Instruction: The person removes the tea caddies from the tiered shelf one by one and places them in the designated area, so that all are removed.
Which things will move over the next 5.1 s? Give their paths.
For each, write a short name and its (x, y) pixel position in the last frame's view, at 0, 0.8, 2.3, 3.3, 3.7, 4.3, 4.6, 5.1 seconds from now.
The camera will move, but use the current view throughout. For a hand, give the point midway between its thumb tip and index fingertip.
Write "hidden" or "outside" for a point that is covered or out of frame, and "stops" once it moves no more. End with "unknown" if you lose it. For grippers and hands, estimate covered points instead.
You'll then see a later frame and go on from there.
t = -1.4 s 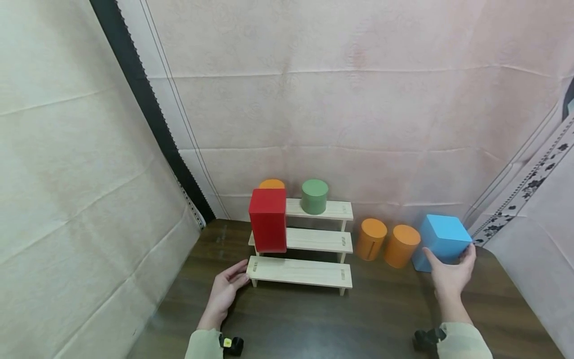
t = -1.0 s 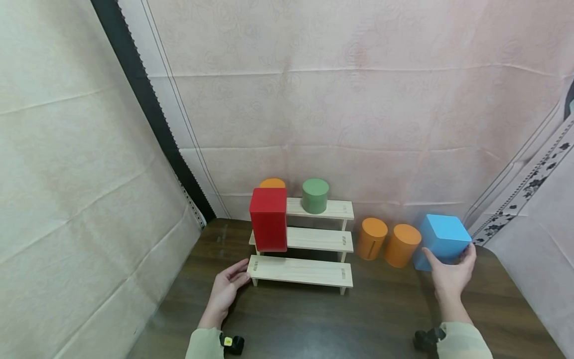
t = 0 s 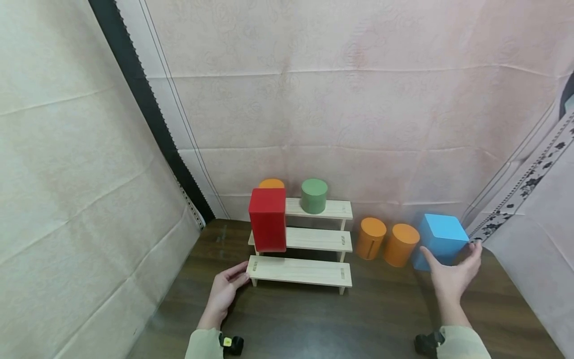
right hand: (450, 244) (454, 239) (363, 234) (271, 225) (266, 221) (267, 222) (269, 222) (274, 231)

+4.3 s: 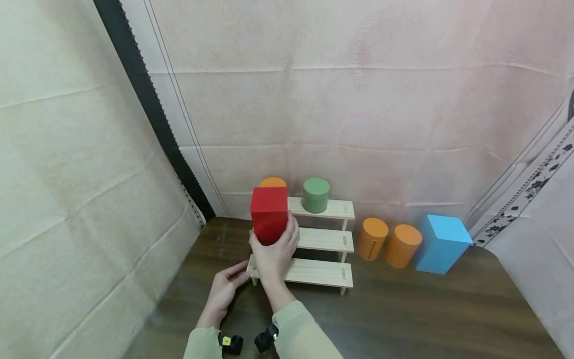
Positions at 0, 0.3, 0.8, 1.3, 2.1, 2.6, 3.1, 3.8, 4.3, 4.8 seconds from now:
red rectangular tea caddy: (270, 216) (272, 218) (275, 222) (307, 236) (417, 252) (495, 251) (527, 252) (521, 259) (508, 256) (498, 255)
right hand: (268, 221) (270, 221) (275, 230) (311, 243) (421, 263) (500, 262) (534, 262) (526, 266) (514, 261) (507, 256)

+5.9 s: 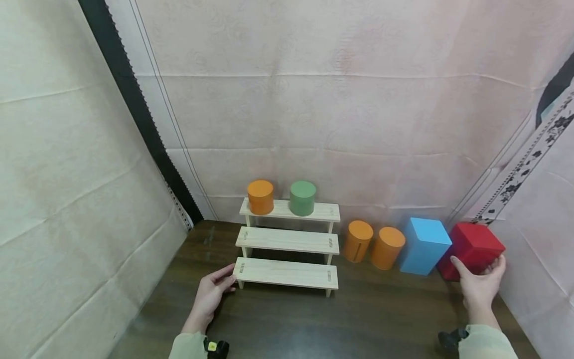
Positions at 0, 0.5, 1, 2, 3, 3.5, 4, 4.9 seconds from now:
right hand: (476, 251) (474, 252) (472, 252) (483, 267) (474, 265) (436, 256) (392, 255) (338, 225)

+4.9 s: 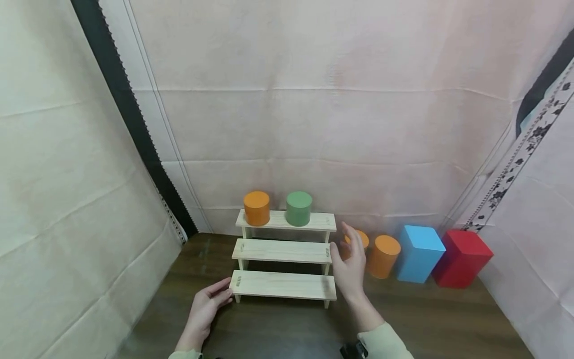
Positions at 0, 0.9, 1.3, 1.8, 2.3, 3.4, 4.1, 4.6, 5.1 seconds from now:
green cylindrical tea caddy: (299, 208) (299, 208) (299, 208) (299, 208) (299, 208) (297, 208) (301, 209) (337, 231) (383, 277)
right hand: (335, 234) (304, 217) (306, 208) (300, 206) (300, 201) (295, 202) (296, 207) (338, 229) (384, 266)

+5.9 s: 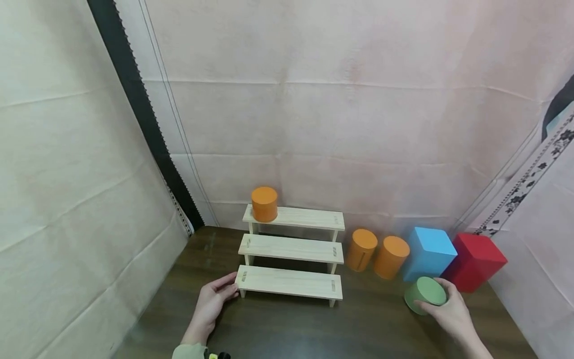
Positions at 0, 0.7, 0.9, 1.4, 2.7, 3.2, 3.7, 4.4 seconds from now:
right hand: (424, 288) (427, 289) (427, 294) (428, 295) (448, 268) (368, 245) (292, 233) (271, 204)

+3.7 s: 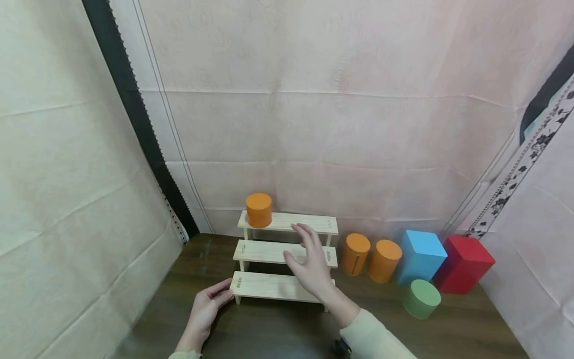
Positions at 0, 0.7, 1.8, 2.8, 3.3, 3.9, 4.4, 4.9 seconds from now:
orange cylindrical tea caddy: (259, 210) (259, 210) (258, 210) (258, 210) (260, 210) (277, 215) (334, 237) (423, 283)
right hand: (286, 237) (265, 209) (254, 208) (254, 208) (256, 207) (274, 212) (335, 232) (423, 276)

